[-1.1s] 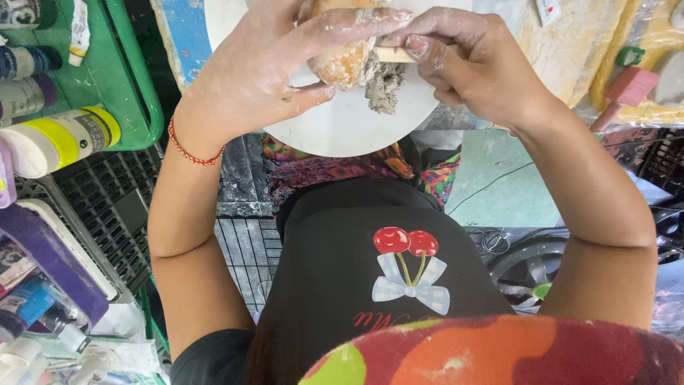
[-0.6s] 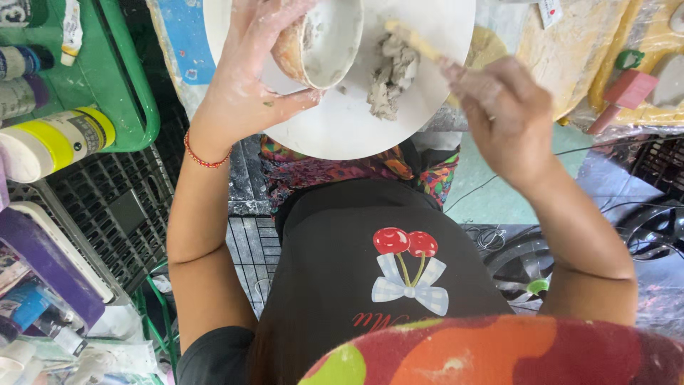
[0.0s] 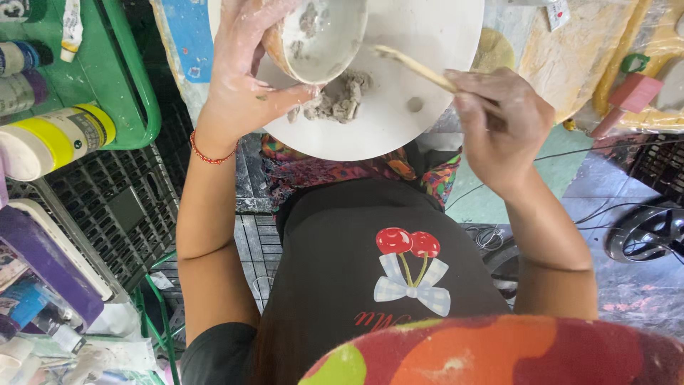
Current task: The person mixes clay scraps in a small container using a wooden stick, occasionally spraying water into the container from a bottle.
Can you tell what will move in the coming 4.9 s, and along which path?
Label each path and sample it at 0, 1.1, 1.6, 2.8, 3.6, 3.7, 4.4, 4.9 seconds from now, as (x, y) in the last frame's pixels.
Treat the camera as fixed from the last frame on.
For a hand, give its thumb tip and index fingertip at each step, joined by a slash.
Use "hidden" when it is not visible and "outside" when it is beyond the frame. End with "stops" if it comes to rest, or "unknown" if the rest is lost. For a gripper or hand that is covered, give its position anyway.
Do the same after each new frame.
small orange cup with white interior: (317, 36) (343, 69) (310, 59) (198, 81) stops
wooden sculpting stick: (433, 77) (381, 97) (388, 88) (388, 128) (380, 112) (382, 112) (417, 107) (453, 94)
lump of gray clay scraps: (338, 99) (338, 99) (338, 99) (338, 99) (352, 106) (352, 106) (345, 107) (351, 104)
left hand: (323, 92)/(295, 10) (348, 113)/(331, 61) (328, 108)/(262, 51) (278, 149)/(190, 113) (355, 128)/(375, 93) (353, 128)/(374, 92) (354, 124)/(368, 91) (366, 119)/(357, 95)
right hand: (462, 83)/(469, 81) (416, 110)/(414, 105) (452, 102)/(432, 96) (414, 145)/(424, 141) (406, 115)/(399, 108) (409, 112)/(402, 107) (441, 105)/(445, 106) (479, 99)/(475, 94)

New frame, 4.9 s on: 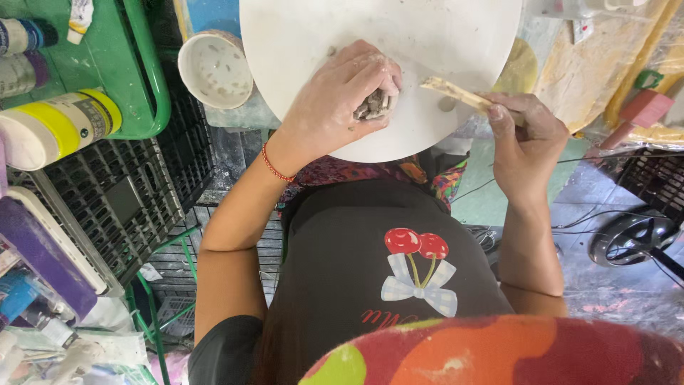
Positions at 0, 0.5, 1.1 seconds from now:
wooden sculpting stick: (470, 99) (478, 54) (451, 32)
lump of gray clay scraps: (373, 104) (367, 106) (327, 116)
left hand: (386, 120)/(382, 95) (406, 128)/(396, 93) (356, 108)/(329, 115)
right hand: (496, 107)/(492, 101) (507, 74)/(511, 69) (477, 56)/(494, 42)

